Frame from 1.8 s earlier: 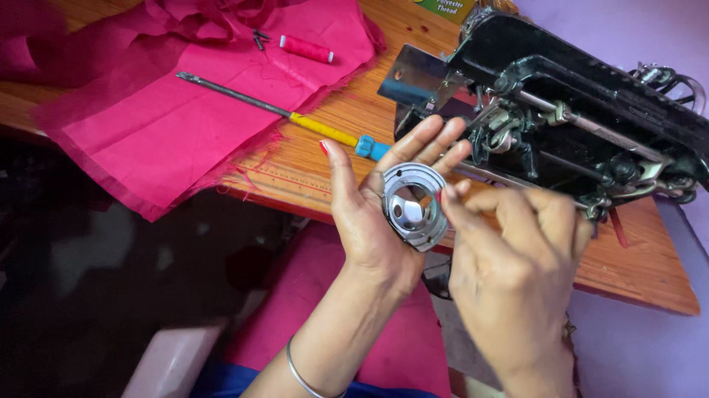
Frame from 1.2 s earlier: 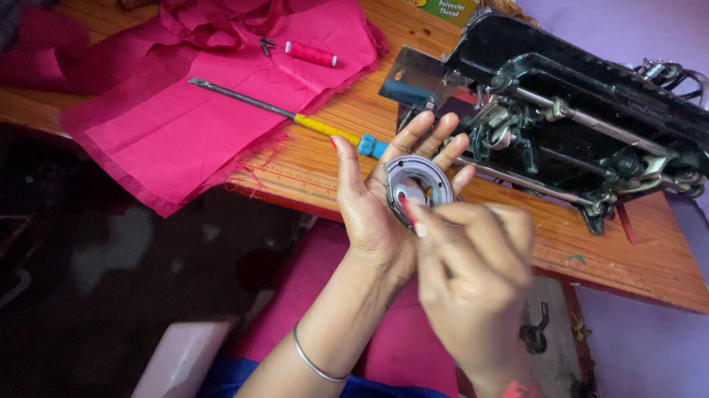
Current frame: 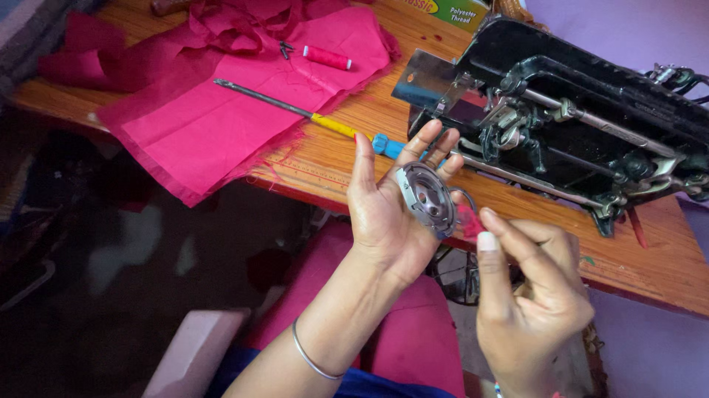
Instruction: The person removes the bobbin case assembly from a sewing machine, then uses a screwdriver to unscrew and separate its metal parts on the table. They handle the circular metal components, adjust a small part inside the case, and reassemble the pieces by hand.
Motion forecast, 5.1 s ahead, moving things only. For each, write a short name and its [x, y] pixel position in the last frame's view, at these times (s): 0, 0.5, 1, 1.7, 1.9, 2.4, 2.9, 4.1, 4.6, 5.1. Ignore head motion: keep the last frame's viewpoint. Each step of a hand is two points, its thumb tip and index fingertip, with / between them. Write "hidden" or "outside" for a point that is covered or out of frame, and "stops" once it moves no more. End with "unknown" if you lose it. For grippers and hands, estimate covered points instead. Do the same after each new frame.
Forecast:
circular metal shuttle race ring: [427, 200] [423, 190] [430, 204] [423, 188] [419, 190] [425, 211] [416, 201] [428, 213] [427, 222] [430, 234]
small red cloth scrap: [470, 221] [427, 222] [474, 190] [441, 208] [427, 205] [465, 199] hidden [419, 249] [458, 211] [481, 230]
small curved metal shuttle hook: [429, 202] [432, 203] [435, 204] hidden hidden hidden hidden [427, 223] [432, 230] [424, 242]
left hand: [352, 136]/[438, 125] [348, 139]/[433, 124] [346, 145]/[435, 127] [354, 158]/[441, 130] [352, 160]/[441, 131] [341, 153]/[438, 135] [345, 155]/[436, 137] [345, 159]/[440, 142] [344, 165]/[446, 146] [341, 168]/[453, 156]
right hand: [483, 232]/[490, 208] [439, 229]/[446, 213] [485, 195]/[489, 186] [435, 222]/[448, 199] [435, 213]/[442, 193] [471, 207]/[473, 187] [422, 227]/[423, 207] [429, 256]/[442, 245] [477, 219]/[486, 217] [490, 250]/[514, 211]

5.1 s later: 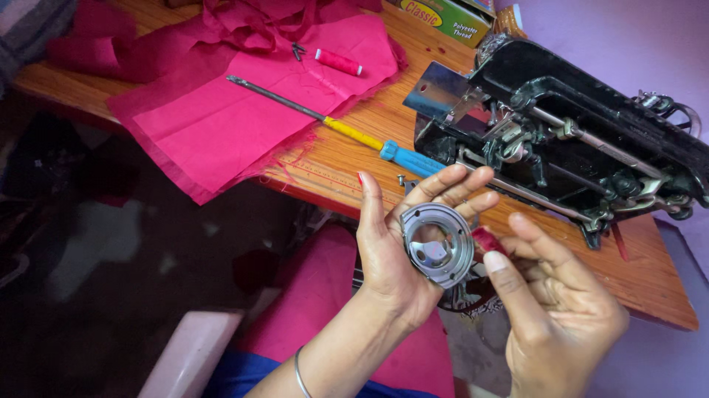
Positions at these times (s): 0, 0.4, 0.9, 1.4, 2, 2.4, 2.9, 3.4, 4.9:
circular metal shuttle race ring: [438, 243] [435, 243] [436, 249] [437, 255] [440, 259] [440, 261] [442, 250] [422, 250] [422, 248]
small red cloth scrap: [487, 242] [431, 249] [476, 242] [519, 262] [527, 272] [481, 276] [426, 282] [524, 222] [405, 253]
small curved metal shuttle hook: [431, 251] [422, 257] [428, 259] [427, 262] [428, 267] [427, 268] [427, 262] [517, 233] [513, 205]
left hand: [352, 174]/[463, 169] [352, 177]/[465, 175] [355, 179]/[467, 182] [364, 185]/[465, 183] [372, 184]/[475, 184] [361, 190]/[465, 194] [362, 190]/[467, 201] [346, 190]/[434, 185] [340, 196]/[457, 207]
right hand: [495, 261]/[520, 224] [437, 264]/[443, 245] [480, 243]/[482, 234] [527, 272]/[530, 250] [525, 272]/[536, 264] [490, 277]/[499, 264] [446, 281]/[444, 274] [518, 227]/[522, 219] [411, 269]/[409, 254]

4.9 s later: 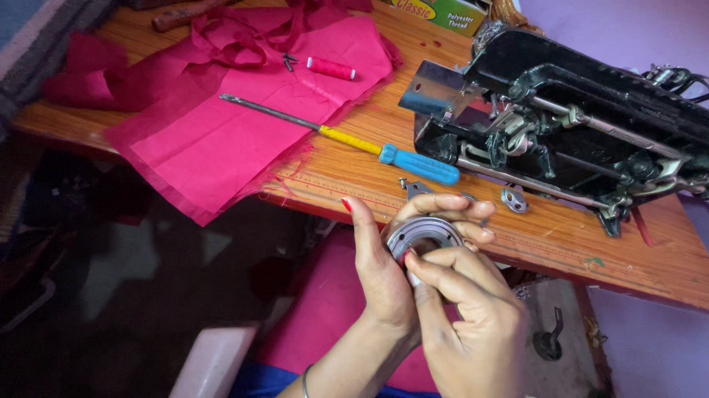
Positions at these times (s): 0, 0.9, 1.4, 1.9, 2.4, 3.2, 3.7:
circular metal shuttle race ring: [425, 249] [429, 248] [438, 255] [438, 251] [440, 259] stops
small red cloth scrap: [408, 255] [424, 252] [424, 254] [424, 255] [425, 257] [436, 253] [435, 248]
left hand: [338, 202]/[458, 205] [363, 188]/[458, 192] [359, 194]/[467, 190] [369, 199]/[466, 199] [366, 195]/[469, 189] [387, 206]/[464, 213] [409, 213]/[459, 221]
right hand: [415, 272]/[411, 256] [452, 270]/[438, 248] [426, 257]/[444, 234] [432, 245]/[478, 201] [430, 279]/[436, 253] [435, 263]/[490, 201] [433, 254]/[478, 218]

